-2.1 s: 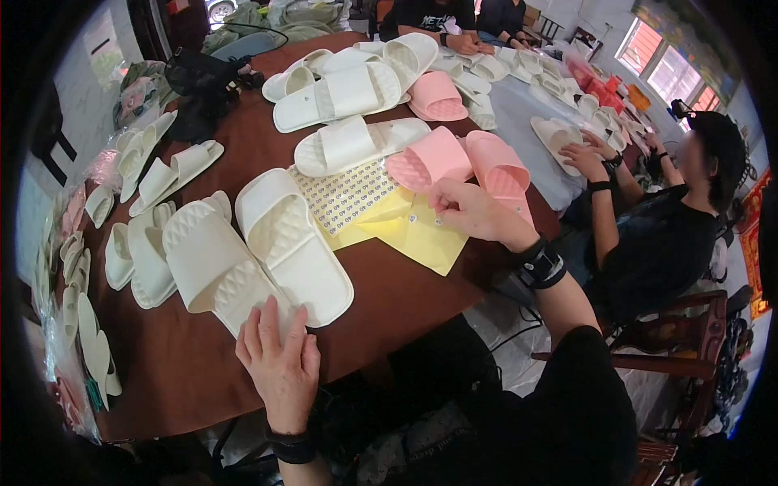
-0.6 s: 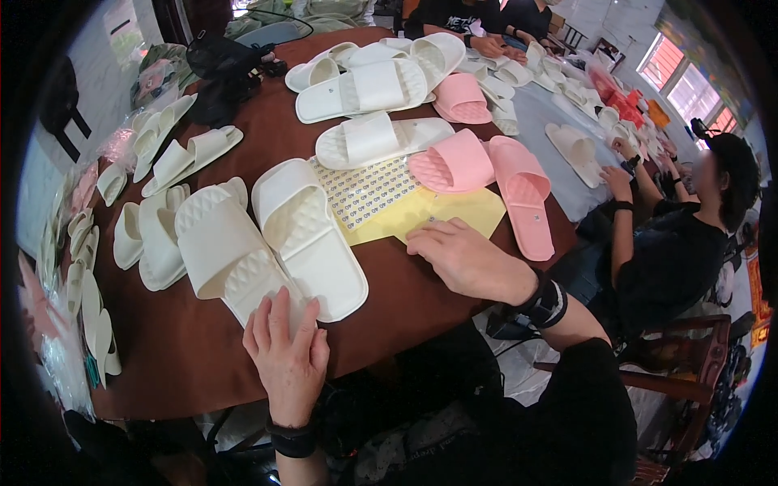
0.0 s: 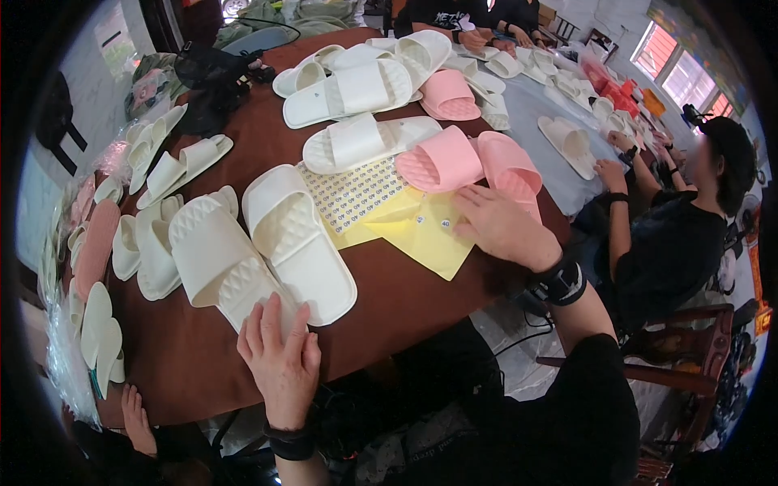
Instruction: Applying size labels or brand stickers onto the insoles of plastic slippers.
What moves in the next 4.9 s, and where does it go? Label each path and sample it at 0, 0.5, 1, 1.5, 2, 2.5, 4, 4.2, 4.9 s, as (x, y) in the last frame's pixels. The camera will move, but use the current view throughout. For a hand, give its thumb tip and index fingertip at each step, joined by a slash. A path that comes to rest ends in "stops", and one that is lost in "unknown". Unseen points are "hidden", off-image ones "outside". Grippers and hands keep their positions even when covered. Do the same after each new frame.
yellow sticker sheet, mostly used: (433, 228) (425, 254) (404, 270) stops
small round size 40 sticker: (445, 224) (440, 257) (431, 263) (422, 269) stops
right hand: (458, 227)/(455, 205) (449, 283)/(451, 248) (433, 282)/(440, 263) (400, 255)/(393, 226) (415, 247)/(412, 231) (420, 249)/(412, 242) (415, 263)/(403, 258) (426, 248)/(414, 245) (436, 261)/(428, 249)

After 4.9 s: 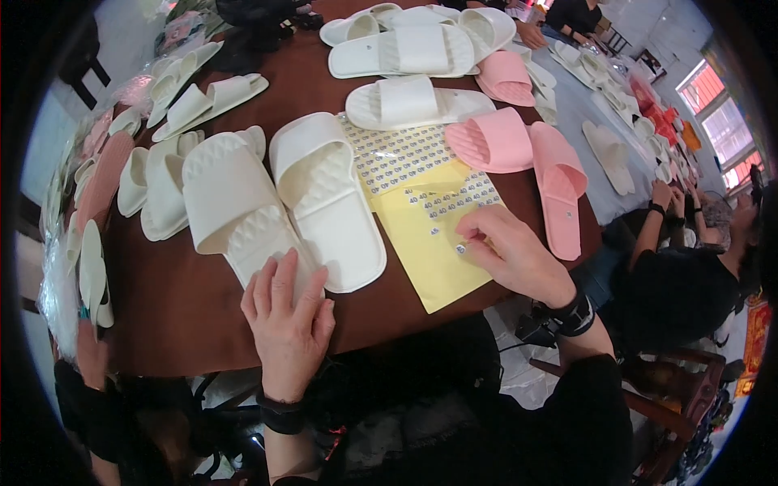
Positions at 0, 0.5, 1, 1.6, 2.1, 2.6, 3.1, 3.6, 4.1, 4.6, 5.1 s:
left hand: (314, 306)/(317, 273) (319, 306)/(311, 273) (307, 301)/(277, 274) (291, 302)/(280, 279) (289, 302)/(280, 280) (292, 300)/(281, 278) (298, 300)/(288, 281) (291, 300)/(282, 281) (290, 300)/(281, 280) unknown
right hand: (471, 244)/(466, 230) (495, 164)/(489, 118) (476, 195)/(462, 168) (458, 225)/(453, 214) (435, 230)/(427, 222) (456, 218)/(452, 204) (456, 226)/(456, 215) (451, 225)/(449, 217) (458, 223)/(445, 215) (471, 246)/(466, 230) (466, 246)/(459, 229)

